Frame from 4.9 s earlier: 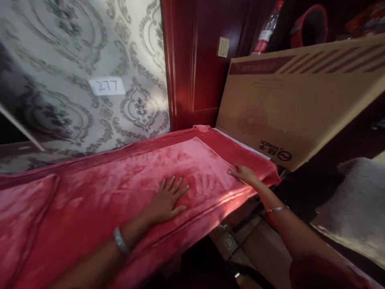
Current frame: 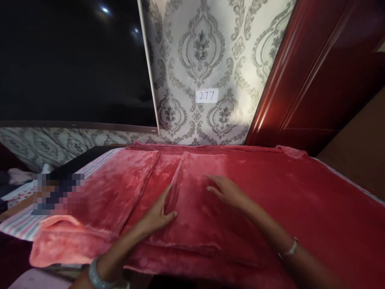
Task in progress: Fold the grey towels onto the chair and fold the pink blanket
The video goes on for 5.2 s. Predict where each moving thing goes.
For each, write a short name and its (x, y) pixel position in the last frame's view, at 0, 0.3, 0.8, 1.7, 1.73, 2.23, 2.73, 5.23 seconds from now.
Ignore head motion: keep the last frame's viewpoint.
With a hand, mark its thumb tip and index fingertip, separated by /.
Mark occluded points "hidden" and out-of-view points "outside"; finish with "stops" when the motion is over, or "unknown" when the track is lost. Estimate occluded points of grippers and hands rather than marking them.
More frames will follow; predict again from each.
pink fleece blanket: (156, 197) (151, 196) (150, 194) (156, 201) (156, 200) (150, 198) (150, 196) (193, 193)
left hand: (175, 212)/(172, 185) (173, 222)/(171, 193) (161, 230)/(169, 199) (150, 224)/(155, 203) (143, 223)/(149, 202) (116, 221)/(132, 208) (134, 221)/(146, 208) (176, 160)/(171, 158)
right hand: (207, 189)/(201, 177) (194, 159)/(192, 151) (185, 152)/(183, 153) (169, 162)/(169, 157) (167, 161)/(167, 155) (153, 160)/(154, 150) (163, 160)/(163, 152) (220, 162)/(219, 152)

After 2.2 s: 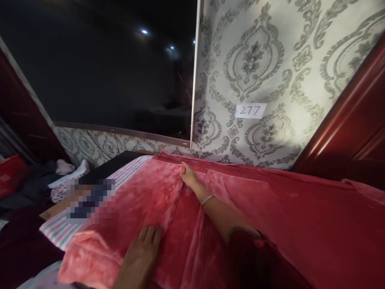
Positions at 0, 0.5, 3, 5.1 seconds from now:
pink fleece blanket: (180, 221) (183, 221) (239, 232) (237, 229)
left hand: (144, 243)/(159, 228) (167, 253)/(179, 237) (213, 180)/(205, 175) (215, 167)/(210, 168)
right hand: (182, 173)/(183, 162) (193, 175)/(193, 165) (275, 195)/(269, 178) unknown

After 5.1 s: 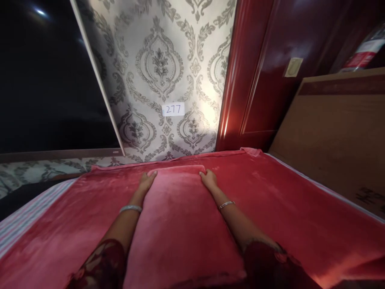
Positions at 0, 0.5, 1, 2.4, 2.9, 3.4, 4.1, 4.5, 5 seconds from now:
pink fleece blanket: (180, 221) (179, 226) (166, 209) (183, 220) (190, 183) (189, 214) (187, 216) stops

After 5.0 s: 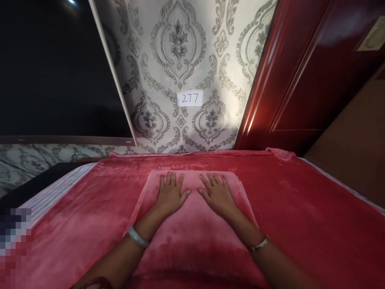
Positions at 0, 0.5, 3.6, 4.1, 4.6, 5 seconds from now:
pink fleece blanket: (194, 221) (194, 221) (183, 241) (185, 238) (187, 235) (187, 239)
right hand: (199, 189)/(201, 176) (210, 186)/(210, 175) (266, 250)/(258, 221) unknown

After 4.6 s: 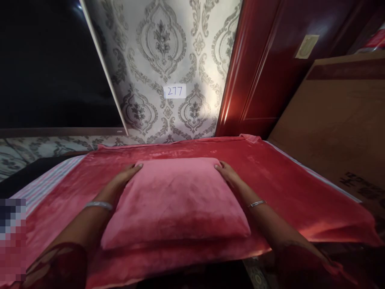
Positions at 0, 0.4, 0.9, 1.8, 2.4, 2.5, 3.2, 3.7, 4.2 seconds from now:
left hand: (144, 163)/(140, 162) (173, 167)/(168, 161) (172, 171)/(167, 163) (160, 171)/(154, 164) (177, 211)/(175, 191) (177, 212)/(176, 192) (177, 212)/(176, 192) (175, 213)/(175, 192) (147, 205)/(147, 191)
right hand: (214, 165)/(215, 158) (187, 168)/(190, 161) (189, 170)/(191, 163) (199, 167)/(200, 162) (187, 208)/(188, 188) (189, 208)/(188, 189) (189, 208)/(188, 188) (190, 218)/(187, 195) (220, 199)/(216, 185)

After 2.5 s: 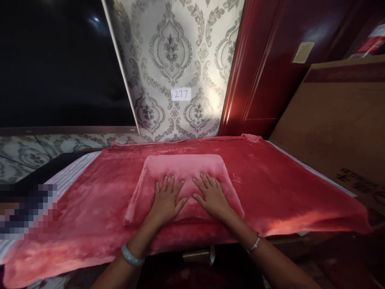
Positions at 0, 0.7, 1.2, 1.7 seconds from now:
left hand: (184, 199)/(183, 183) (183, 200)/(183, 183) (182, 200)/(182, 183) (158, 192)/(158, 181)
right hand: (194, 196)/(193, 181) (194, 196)/(193, 180) (195, 204)/(193, 185) (222, 188)/(218, 176)

